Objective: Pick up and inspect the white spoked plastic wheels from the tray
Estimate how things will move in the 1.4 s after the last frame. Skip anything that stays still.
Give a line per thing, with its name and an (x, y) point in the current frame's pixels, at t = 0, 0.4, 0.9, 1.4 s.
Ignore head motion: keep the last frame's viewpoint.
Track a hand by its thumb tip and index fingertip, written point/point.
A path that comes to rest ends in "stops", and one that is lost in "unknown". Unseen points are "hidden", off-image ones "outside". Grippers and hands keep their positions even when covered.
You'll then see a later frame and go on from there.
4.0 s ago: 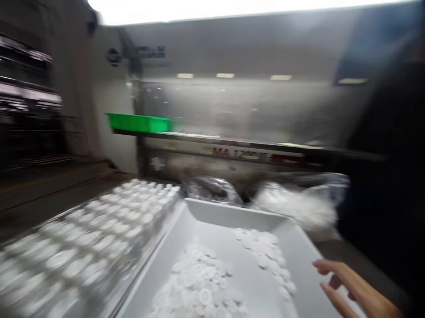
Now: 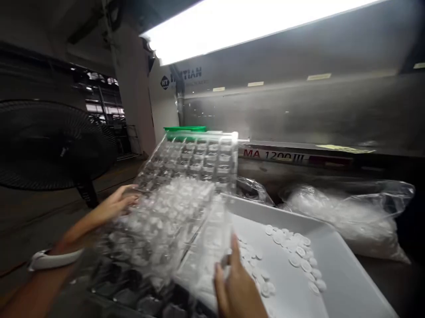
clear plastic blister tray: (169, 221) (160, 209) (162, 210) (162, 213)
left hand: (138, 194)/(139, 189) (152, 184)/(152, 183) (152, 187)/(152, 186) (156, 189)/(156, 186)
right hand: (224, 265)/(234, 235) (178, 227)/(187, 218) (173, 221)/(182, 212) (174, 221)/(183, 214)

